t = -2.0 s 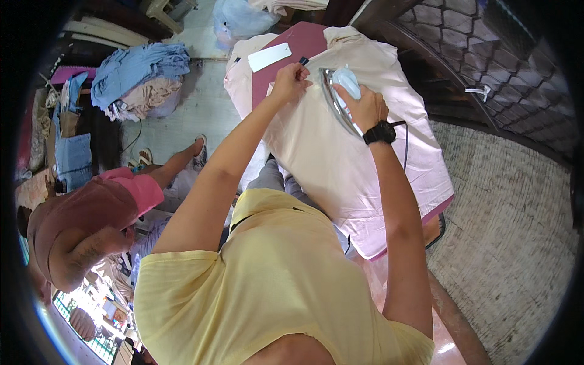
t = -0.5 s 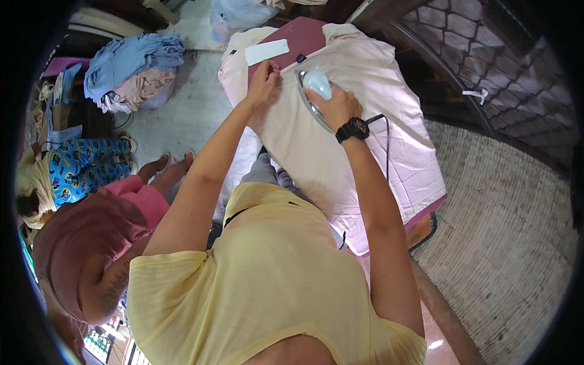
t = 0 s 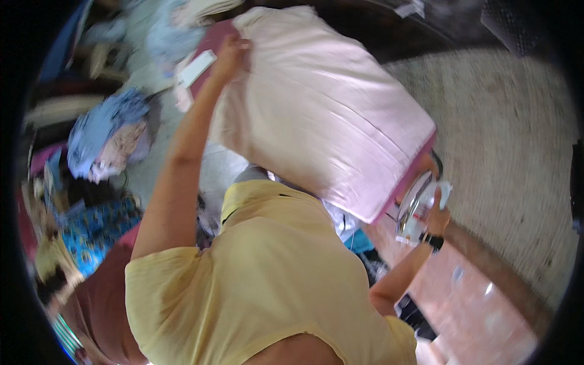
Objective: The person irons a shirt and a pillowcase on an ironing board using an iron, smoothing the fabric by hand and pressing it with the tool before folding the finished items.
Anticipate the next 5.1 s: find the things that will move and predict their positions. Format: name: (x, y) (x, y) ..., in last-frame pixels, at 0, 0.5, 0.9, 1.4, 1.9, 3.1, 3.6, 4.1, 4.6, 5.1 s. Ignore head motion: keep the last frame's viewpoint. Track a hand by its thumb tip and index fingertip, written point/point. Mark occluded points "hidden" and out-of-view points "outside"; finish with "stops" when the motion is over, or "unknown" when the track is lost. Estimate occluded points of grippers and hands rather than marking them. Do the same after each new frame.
white and light blue clothes iron: (423, 206) (417, 186) stops
pale pink T-shirt: (319, 114) (319, 114) (319, 114) (313, 99) (317, 117) (320, 119) (322, 115) (324, 115) (315, 110) (316, 108)
small dark thread snips: hidden hidden hidden hidden (249, 31) (249, 31) (249, 31) (249, 31) (247, 30) (237, 33)
left hand: (242, 54)/(248, 44) (217, 92)/(216, 83) (206, 71)/(205, 65) (263, 24)/(258, 15) (278, 54)/(283, 47) (312, 48)/(313, 29) (309, 43)/(308, 37) (292, 37)/(290, 36) (248, 42)/(243, 31) (245, 36)/(239, 31)
right hand: (433, 187)/(428, 204) (429, 173)/(429, 186) (430, 177)/(433, 188) (362, 57)/(371, 49) (311, 26)/(306, 17) (335, 42)/(339, 48) (361, 37)/(363, 39) (357, 37)/(366, 39) (298, 37)/(300, 26) (255, 38)/(251, 28)

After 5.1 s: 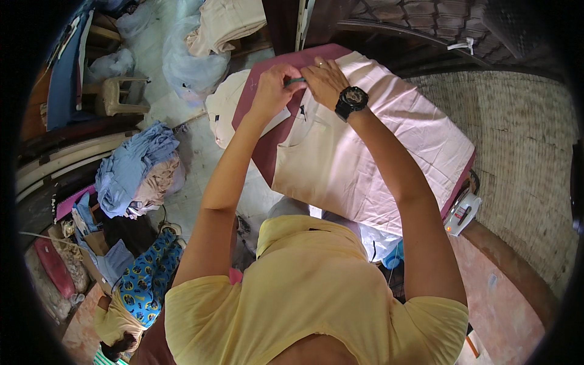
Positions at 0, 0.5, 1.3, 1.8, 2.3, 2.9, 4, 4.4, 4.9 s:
pale pink T-shirt: (374, 151) (374, 151) (374, 151) (374, 151) (374, 151) (374, 151) (381, 144) (374, 143) (358, 139)
small dark thread snips: (295, 80) (348, 112) (337, 96) (345, 102) (335, 82) (322, 58) stops
left hand: (301, 80)/(292, 73) (302, 81)/(297, 75) (309, 93)/(312, 92) (287, 64)/(272, 51) (291, 66)/(282, 59) (297, 71)/(302, 60) (444, 179)/(447, 179) (438, 190)/(445, 188) (417, 227)/(433, 220)
right hand: (311, 80)/(304, 69) (347, 120)/(348, 114) (333, 97)/(340, 96) (335, 100)/(346, 95) (326, 52)/(323, 48) (402, 148)/(411, 141) (433, 200)/(437, 203) (420, 221)/(427, 223) (463, 201)/(465, 206)

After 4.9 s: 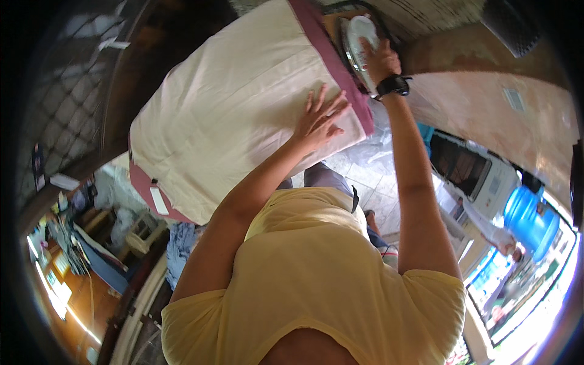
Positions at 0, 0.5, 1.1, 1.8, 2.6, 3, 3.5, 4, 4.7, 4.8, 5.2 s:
white and light blue clothes iron: (365, 53) (291, 92) (266, 96) (270, 94) (250, 102) (213, 132) (186, 155) (191, 155) (209, 133) (226, 121) (377, 45)
pale pink T-shirt: (246, 109) (246, 109) (246, 109) (242, 114) (241, 114) (239, 112) (229, 119) (229, 119) (235, 116) (233, 116) (239, 111)
left hand: (341, 129)/(349, 104) (186, 157)/(179, 154) (179, 172)/(173, 175) (160, 167)/(162, 173) (162, 164)/(164, 170) (162, 166)/(165, 172) (163, 165)/(165, 171) (162, 166)/(164, 171) (162, 166)/(164, 172) (163, 166)/(163, 172) (216, 122)/(208, 113)
right hand: (360, 44)/(382, 42) (288, 103)/(294, 72) (267, 111)/(273, 81) (273, 106)/(277, 79) (250, 97)/(259, 95) (206, 122)/(224, 119) (176, 147)/(198, 143) (186, 149)/(202, 145) (203, 127)/(220, 126) (226, 111)/(239, 110) (361, 29)/(379, 36)

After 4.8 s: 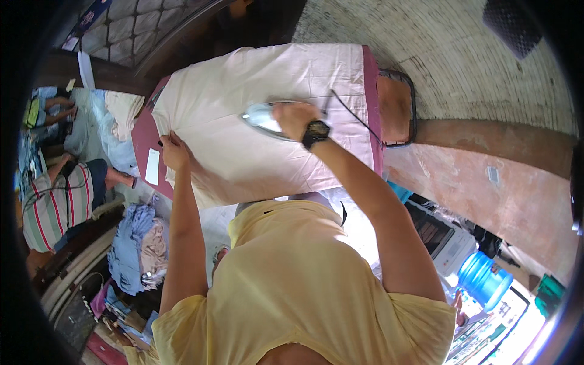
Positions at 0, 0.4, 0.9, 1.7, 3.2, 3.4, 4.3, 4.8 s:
white and light blue clothes iron: (276, 119) (410, 115) (403, 111) (405, 119) stops
pale pink T-shirt: (265, 119) (287, 117) (295, 113) (274, 119) (250, 123) (236, 51) (265, 123) (274, 120)
left hand: (175, 131)/(170, 138) (262, 115)/(262, 103) (354, 108)/(363, 108) (299, 145)/(302, 137) (149, 188)/(159, 176) (77, 106)/(90, 94) (190, 200)/(182, 198) (348, 180)/(363, 158)
right hand: (282, 111)/(289, 116) (408, 99)/(413, 108) (403, 102)/(415, 106) (364, 166)/(370, 164) (392, 120)/(381, 118) (443, 9)/(428, 6) (364, 157)/(367, 160) (371, 162)/(382, 158)

